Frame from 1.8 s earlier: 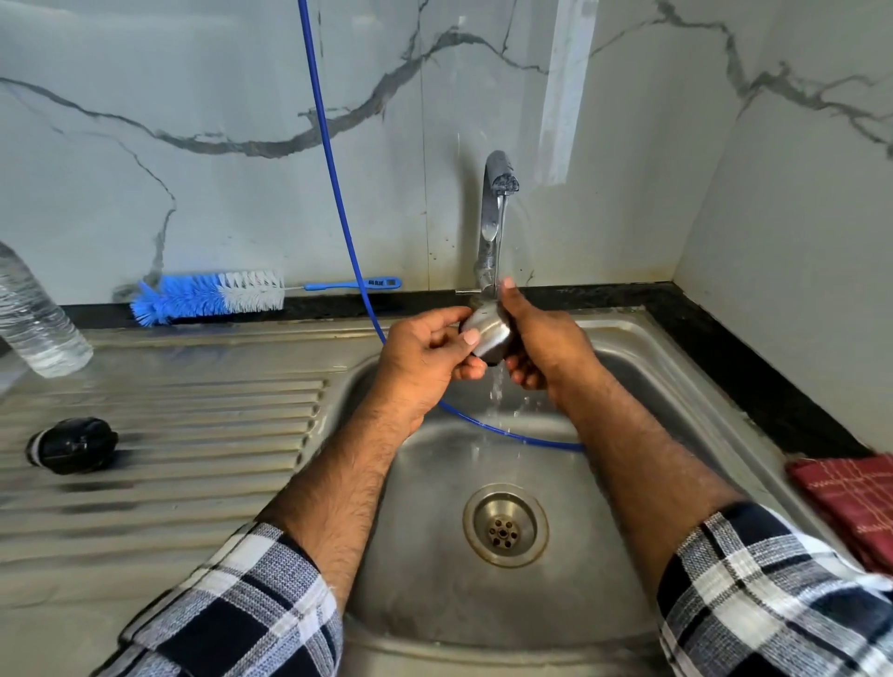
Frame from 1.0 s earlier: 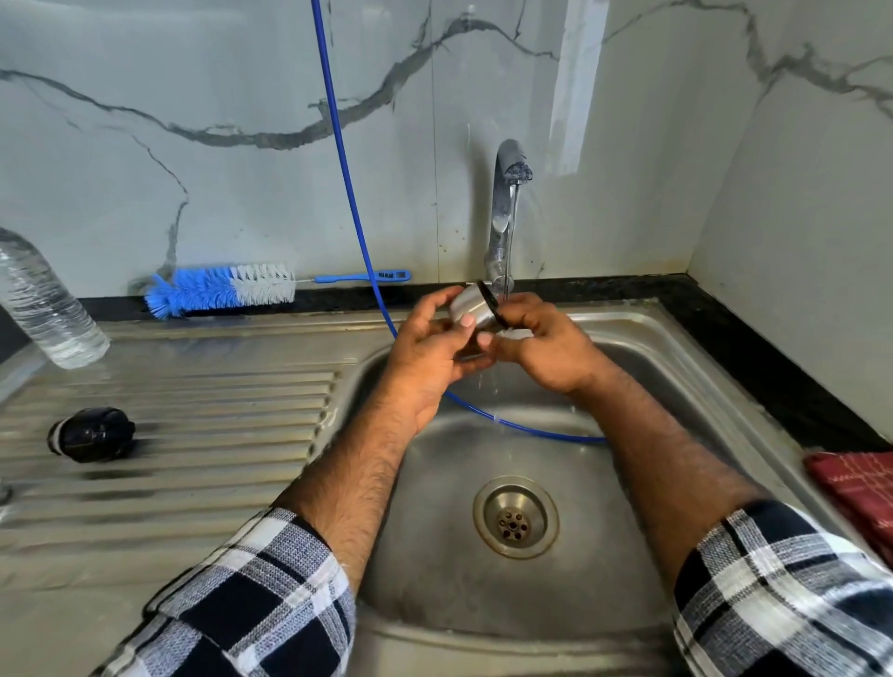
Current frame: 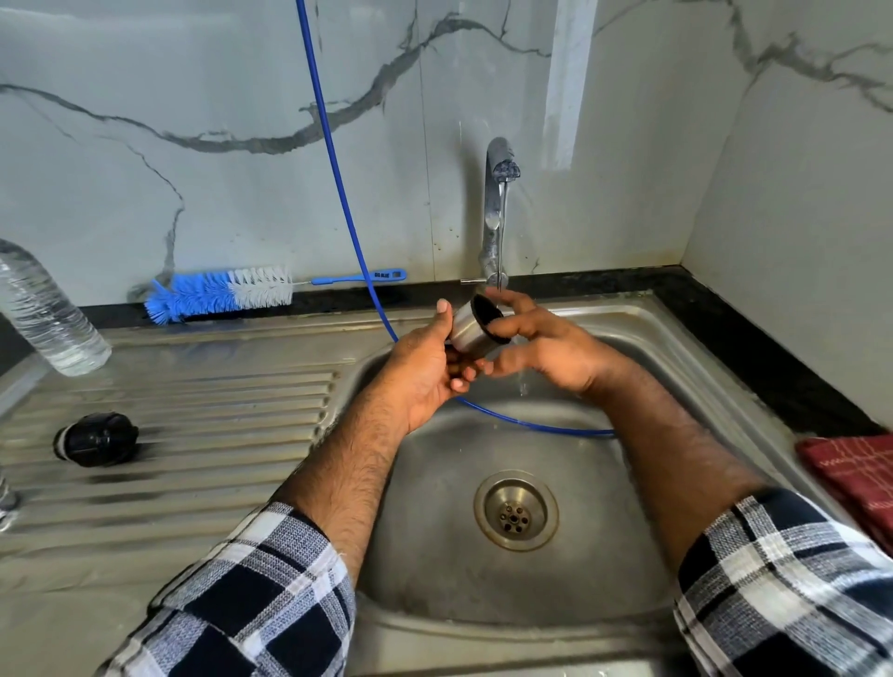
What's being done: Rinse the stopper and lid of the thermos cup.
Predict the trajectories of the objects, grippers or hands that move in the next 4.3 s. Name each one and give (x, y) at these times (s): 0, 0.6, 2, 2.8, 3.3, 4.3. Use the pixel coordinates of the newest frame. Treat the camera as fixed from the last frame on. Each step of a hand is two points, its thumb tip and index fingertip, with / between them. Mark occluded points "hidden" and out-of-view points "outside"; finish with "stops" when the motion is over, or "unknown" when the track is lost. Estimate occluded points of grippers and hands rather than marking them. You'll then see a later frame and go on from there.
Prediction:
steel thermos lid: (477, 325) (476, 316) (481, 321) (491, 338) (507, 364) (520, 336)
left hand: (447, 302)/(479, 336) (445, 305)/(473, 319) (447, 314)/(474, 334) (425, 314)/(430, 326) (464, 336)/(465, 343) (459, 289)/(460, 285)
right hand: (485, 380)/(460, 351) (493, 286)/(491, 289) (475, 343)/(482, 336) (465, 349)/(495, 327) (484, 367)/(496, 340) (508, 356)/(518, 306)

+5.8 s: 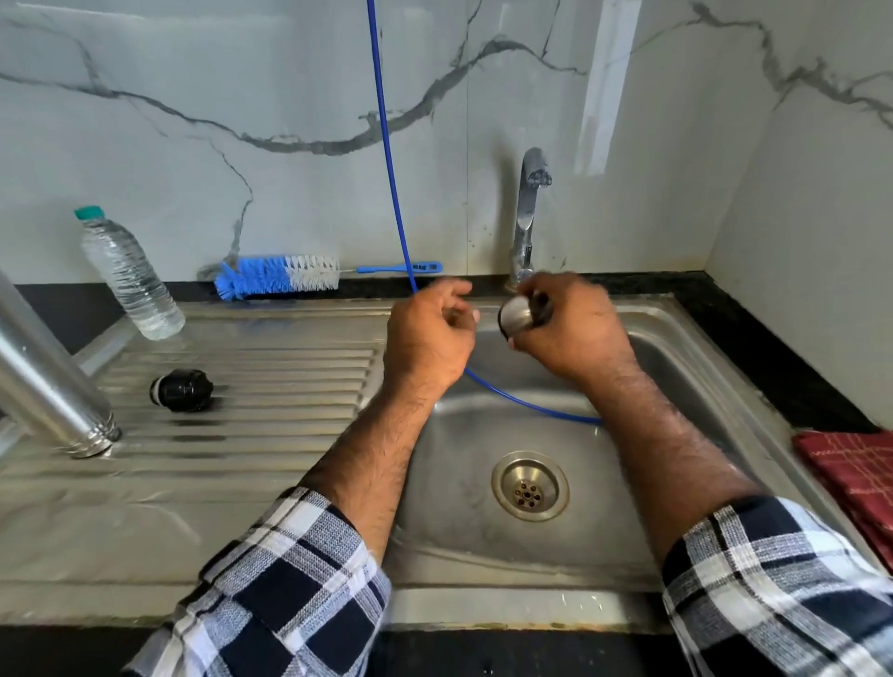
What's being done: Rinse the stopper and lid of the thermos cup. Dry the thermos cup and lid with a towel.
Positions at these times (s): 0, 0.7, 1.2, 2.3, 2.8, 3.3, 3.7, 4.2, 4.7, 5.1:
steel thermos lid: (522, 317) (533, 289) (526, 312) (507, 350) (300, 310) (266, 340) (259, 349) stops
left hand: (472, 312)/(472, 295) (472, 312)/(477, 303) (483, 336)/(488, 322) (453, 324)/(448, 328) (249, 300)/(244, 309) (213, 304)/(214, 309) (204, 300)/(207, 305) (233, 304)/(228, 309) (453, 431)/(447, 419) (546, 435)/(555, 417)
right hand: (515, 332)/(520, 289) (515, 307)/(539, 267) (514, 328)/(531, 290) (494, 353)/(509, 315) (283, 325)/(314, 294) (244, 361)/(259, 322) (236, 380)/(256, 328) (279, 358)/(292, 313) (539, 390)/(529, 397) (648, 427)/(645, 417)

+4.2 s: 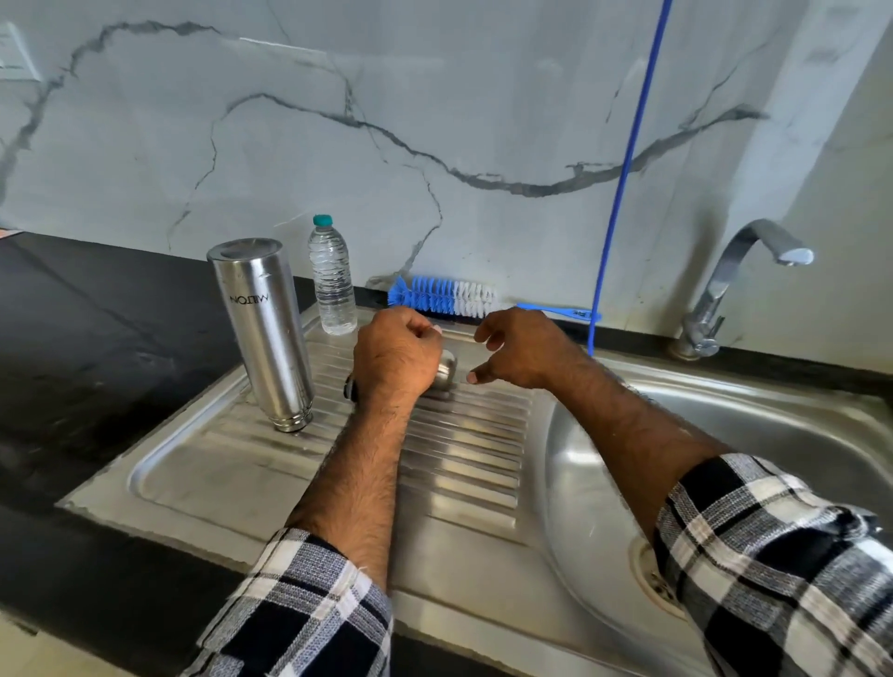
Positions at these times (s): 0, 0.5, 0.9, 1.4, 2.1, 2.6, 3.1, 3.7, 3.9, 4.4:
red checked towel: outside outside outside outside outside (841, 531) (608, 380) (567, 411) (553, 389) (513, 382)
left hand: (438, 324)/(435, 329) (642, 501)/(643, 488) (754, 535)/(776, 520) outside outside outside (841, 270)/(839, 266) (872, 319)/(707, 339) (694, 358)/(674, 322) (534, 277)/(515, 261)
right hand: (466, 382)/(477, 341) (758, 484)/(752, 490) outside outside outside outside (820, 468)/(800, 417) (766, 352)/(740, 370) (724, 331)/(706, 350) (665, 329)/(548, 348)

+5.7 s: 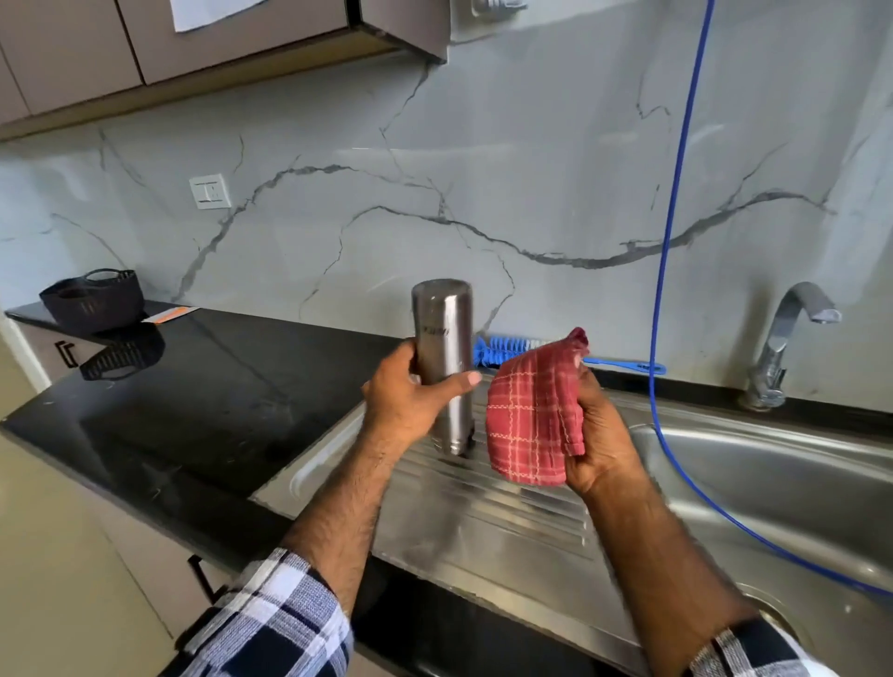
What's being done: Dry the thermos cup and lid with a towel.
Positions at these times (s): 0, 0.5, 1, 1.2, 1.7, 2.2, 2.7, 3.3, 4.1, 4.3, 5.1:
steel thermos body: (446, 366) (626, 412) (716, 460) (739, 446) (725, 418) (708, 431) (699, 437) (703, 472) (698, 453) (663, 436) (765, 400)
red checked towel: (537, 412) (704, 397) (800, 449) (806, 454) (783, 445) (668, 460) (657, 432) (676, 505) (649, 449) (697, 466) (745, 402)
left hand: (478, 378)/(442, 353) (676, 409)/(636, 394) (788, 478)/(742, 451) (821, 405)/(758, 418) (653, 369)/(655, 401) (610, 387)/(621, 417) (614, 371)/(610, 405) (645, 388)/(634, 421) (607, 379)/(611, 412) (566, 374)/(579, 399) (635, 406)/(653, 424)
right hand: (549, 367)/(540, 362) (725, 363)/(709, 333) (800, 373)/(793, 375) (835, 381)/(826, 389) (837, 374)/(846, 400) (668, 397)/(666, 395) (646, 462)/(659, 389) (658, 505)/(660, 436) (630, 471)/(644, 391) (681, 479)/(681, 399) (726, 390)/(707, 390)

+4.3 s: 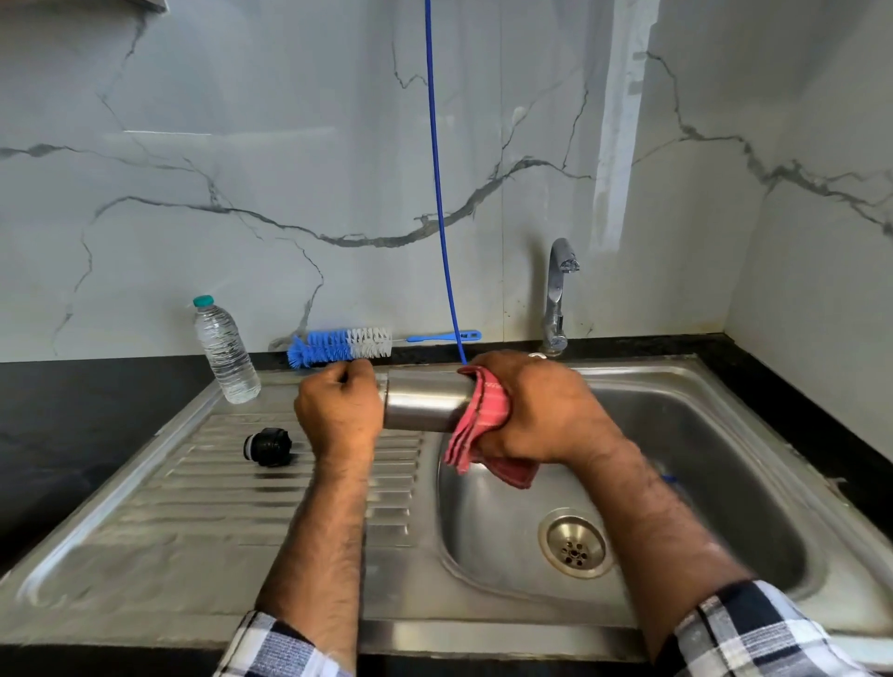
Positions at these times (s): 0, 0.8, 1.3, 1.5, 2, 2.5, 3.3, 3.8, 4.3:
steel thermos body: (453, 405) (530, 350) (521, 343) (516, 347) (502, 381) (493, 388) (532, 382) (503, 338) (530, 339)
red checked towel: (486, 426) (516, 356) (501, 357) (481, 375) (594, 342) (553, 355) (584, 351) (485, 389) (530, 378)
left hand: (358, 363)/(371, 387) (427, 381)/(449, 395) (430, 384)/(451, 395) (434, 378)/(448, 382) (401, 378)/(413, 392) (396, 387)/(411, 400) (439, 384)/(449, 411) (459, 404)/(478, 414) (462, 382)/(477, 399)
right hand: (473, 443)/(467, 365) (495, 349)/(490, 351) (476, 353)/(480, 345) (450, 382)/(456, 368) (584, 311)/(584, 306) (544, 331)/(549, 337) (562, 331)/(560, 344) (464, 405)/(466, 370) (533, 368)/(486, 352)

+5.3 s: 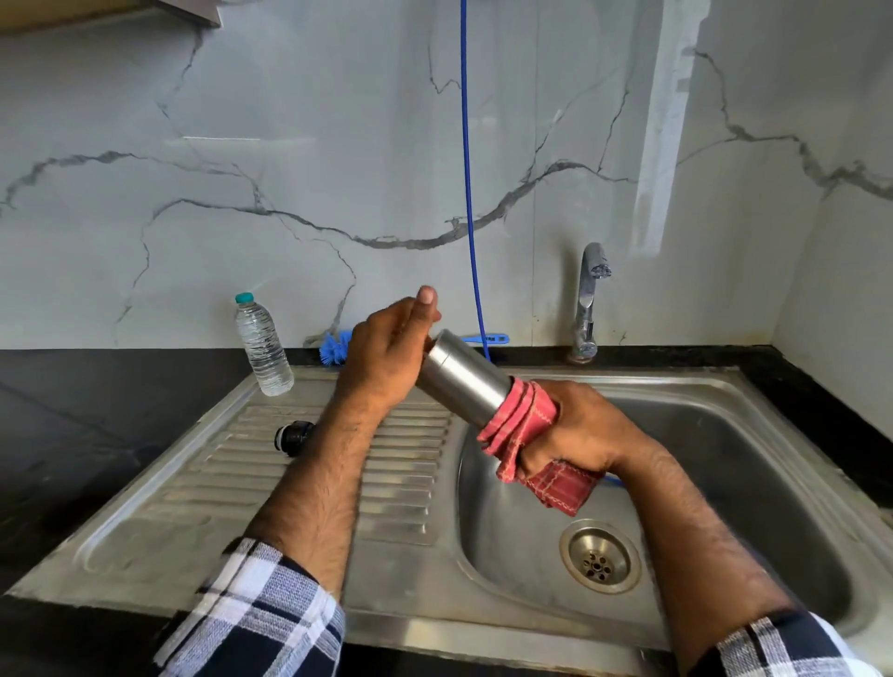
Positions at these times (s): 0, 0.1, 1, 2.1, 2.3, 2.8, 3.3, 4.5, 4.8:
steel thermos body: (486, 398) (486, 405) (470, 404) (469, 386) (464, 373) (455, 376) (469, 378) (495, 393) (495, 422)
red checked towel: (537, 447) (538, 447) (559, 440) (563, 366) (562, 374) (561, 370) (557, 379) (451, 358) (462, 369)
left hand: (423, 291)/(438, 326) (447, 312)/(429, 360) (414, 336)/(418, 368) (389, 354)/(401, 375) (374, 338)/(386, 371) (372, 350)/(381, 378) (400, 339)/(406, 385) (418, 333)/(430, 361) (439, 323)/(421, 369)
right hand: (523, 475)/(511, 420) (526, 475)/(516, 421) (548, 470)/(529, 435) (569, 338)/(572, 369) (573, 353)/(574, 346) (571, 357)/(562, 339) (558, 346)/(560, 341) (440, 428)/(432, 346) (435, 425)/(457, 368)

